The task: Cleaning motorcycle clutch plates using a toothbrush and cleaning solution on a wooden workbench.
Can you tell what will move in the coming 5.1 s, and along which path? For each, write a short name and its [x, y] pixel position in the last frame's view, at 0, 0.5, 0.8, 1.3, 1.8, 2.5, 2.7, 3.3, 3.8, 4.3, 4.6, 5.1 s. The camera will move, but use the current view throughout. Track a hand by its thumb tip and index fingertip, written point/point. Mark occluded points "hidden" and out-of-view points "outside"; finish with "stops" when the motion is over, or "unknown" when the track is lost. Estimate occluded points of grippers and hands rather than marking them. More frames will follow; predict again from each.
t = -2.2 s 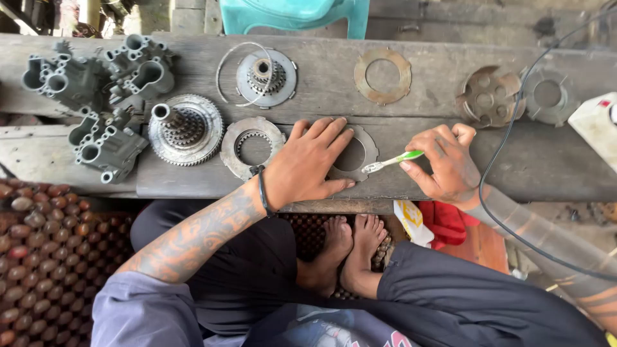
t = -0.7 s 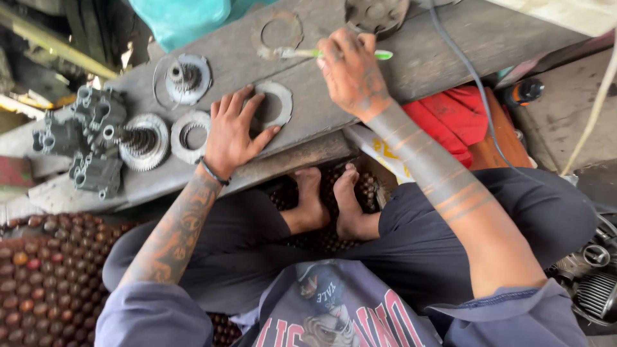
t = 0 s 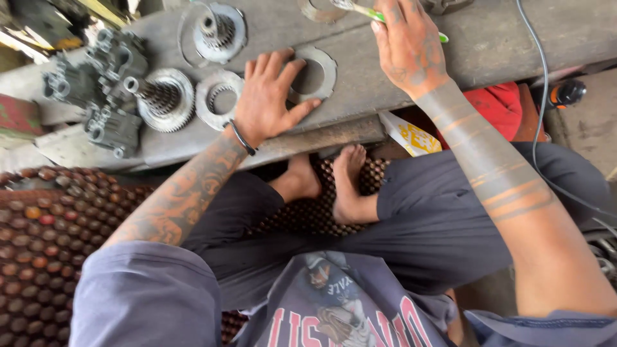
green and white toothbrush: [388, 19] [371, 16] [369, 41] [377, 50] [367, 44] [367, 50] [375, 36] outside outside [334, 10] [344, 30] [342, 26]
left hand: [319, 102]/[302, 64] [316, 97]/[298, 60] [314, 102]/[300, 61] [300, 99]/[292, 59] [301, 100]/[291, 59] [288, 129]/[289, 98] [288, 111]/[286, 76] [301, 100]/[300, 38] [293, 95]/[292, 33] [294, 94]/[285, 34] [292, 97]/[281, 40] [299, 98]/[288, 42]
right hand: [378, 24]/[378, 14] [360, 23]/[361, 18] [348, 55]/[353, 47] [342, 75]/[353, 61] [342, 61]/[347, 52] [341, 74]/[342, 64] [347, 63]/[349, 50] outside outside [323, 34]/[321, 29] [328, 66]/[332, 55] [320, 69]/[330, 55]

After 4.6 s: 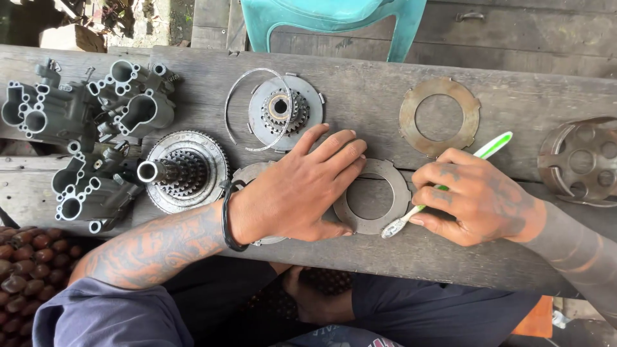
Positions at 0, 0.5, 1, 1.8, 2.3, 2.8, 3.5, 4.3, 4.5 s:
green and white toothbrush: [446, 185] [450, 187] [454, 175] [439, 177] [417, 224] [427, 259] [406, 229] [408, 226] [409, 234]
left hand: [352, 236]/[360, 160] [360, 241]/[369, 168] [344, 240]/[353, 172] [349, 236]/[345, 166] [360, 245]/[347, 183] [372, 256]/[342, 183] [360, 272]/[347, 203] [281, 229]/[268, 216] [283, 223]/[269, 212]
right hand: [410, 218]/[417, 203] [401, 221]/[419, 209] [406, 207]/[426, 188] [390, 199]/[412, 188] [366, 216]/[373, 220] [411, 254]/[405, 246] [406, 232]/[407, 219] [403, 230]/[409, 218] [406, 236]/[409, 224]

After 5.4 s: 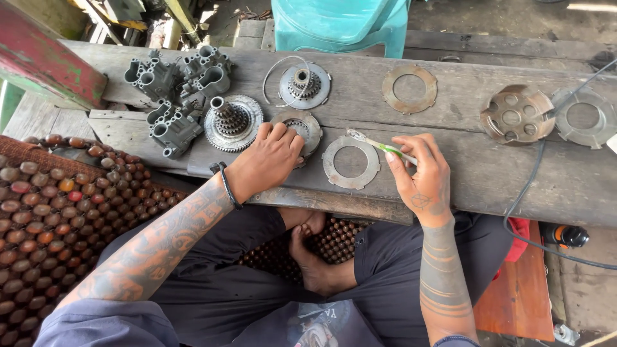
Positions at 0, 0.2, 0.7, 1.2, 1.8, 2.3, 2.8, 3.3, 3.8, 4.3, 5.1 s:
green and white toothbrush: [389, 149] [390, 148] [397, 146] [453, 147] [408, 148] [377, 156] [400, 137] [387, 144] [390, 146] [395, 141] [386, 149]
grey steel clutch plate with outer tabs: [351, 162] [351, 162] [349, 166] [394, 139] [371, 155] [365, 145] [366, 142] stops
left hand: [302, 164]/[289, 150] [299, 160]/[290, 149] [346, 192]/[345, 188] [388, 123]/[378, 130] [343, 135]/[368, 145] [334, 129]/[374, 109] [337, 127]/[370, 106] [337, 128]/[371, 104] [330, 128]/[372, 107] stops
right hand: [388, 150]/[393, 141] [389, 149]/[394, 142] [398, 145]/[403, 138] [456, 151]/[450, 144] [405, 153]/[405, 142] [386, 163]/[377, 149] [408, 149]/[403, 130] [398, 155]/[391, 139] [398, 155]/[397, 143] [403, 151]/[400, 139] [397, 158]/[393, 145]

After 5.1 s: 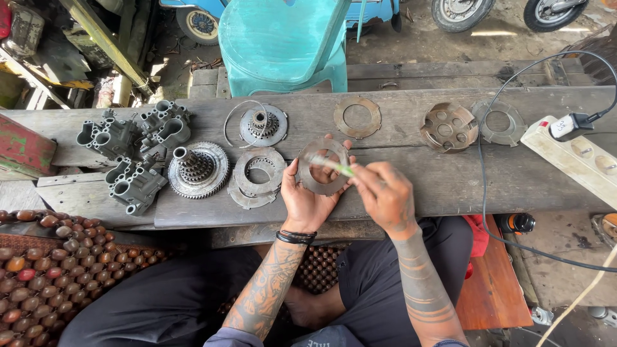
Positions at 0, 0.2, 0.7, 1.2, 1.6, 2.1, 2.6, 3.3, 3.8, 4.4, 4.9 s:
green and white toothbrush: [347, 172] [359, 158] [341, 176] [356, 162] [342, 175] [354, 164] [338, 181] [338, 182] [356, 164] [355, 163] [345, 178]
left hand: [295, 160]/[330, 138] [295, 158]/[329, 146] [296, 154]/[334, 147] [297, 159]/[334, 148] [298, 157]/[334, 146] [298, 160]/[339, 142] [299, 158]/[337, 148] [303, 160]/[331, 137] [297, 170]/[339, 143] stops
right hand: [358, 178]/[353, 167] [367, 165]/[363, 156] [352, 181]/[346, 171] [364, 169]/[361, 159] [352, 181]/[347, 172] [363, 169]/[358, 160] [347, 186]/[342, 176] [348, 187]/[343, 177] [365, 171]/[362, 162] [366, 170]/[362, 162] [355, 183]/[350, 175]

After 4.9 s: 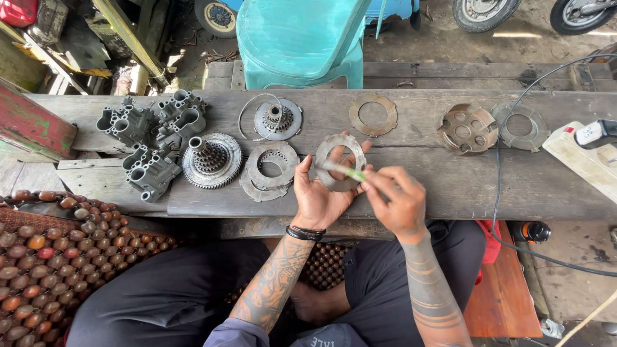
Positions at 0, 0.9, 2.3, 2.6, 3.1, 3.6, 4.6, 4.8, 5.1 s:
green and white toothbrush: [358, 175] [358, 177] [375, 165] [375, 164] [361, 172] [362, 174] [355, 177] [373, 163] [372, 164]
left hand: [308, 156]/[349, 138] [312, 153]/[354, 146] [308, 156]/[345, 144] [308, 157]/[347, 143] [309, 157]/[348, 141] [311, 159]/[347, 154] stops
right hand: [367, 181]/[363, 173] [366, 184]/[364, 175] [380, 170]/[381, 163] [381, 168]/[380, 161] [369, 179]/[368, 170] [369, 180]/[371, 174] [361, 182]/[362, 174] [375, 170]/[374, 163] [378, 169]/[378, 161]

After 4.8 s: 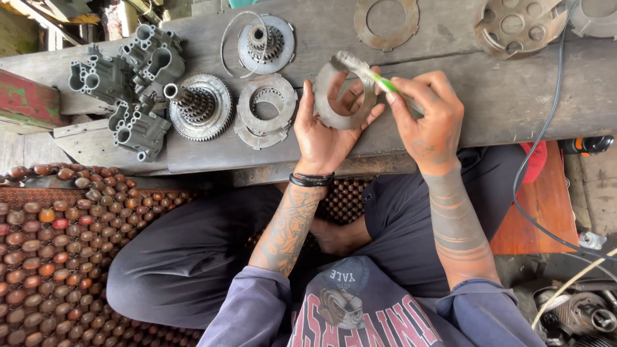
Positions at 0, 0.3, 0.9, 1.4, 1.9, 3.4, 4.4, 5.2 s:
green and white toothbrush: [388, 85] [387, 85] [389, 87] [381, 94] [369, 110] [368, 118] [372, 115] [371, 125]
grey steel clutch plate with outer tabs: [345, 93] [349, 96] [350, 98] [351, 98] [349, 97] [333, 93] [308, 96] [309, 97]
left hand: [305, 85]/[350, 69] [309, 86]/[352, 74] [309, 89]/[352, 77] [312, 86]/[361, 62] [311, 83]/[356, 70] [288, 92]/[329, 60] [268, 107]/[296, 64] [268, 107]/[298, 64]
right hand: [390, 93]/[389, 84] [395, 91]/[394, 81] [398, 93]/[399, 84] [390, 101]/[389, 91] [376, 114]/[375, 106] [376, 122]/[373, 116] [381, 118]/[378, 115] [381, 125]/[377, 123]

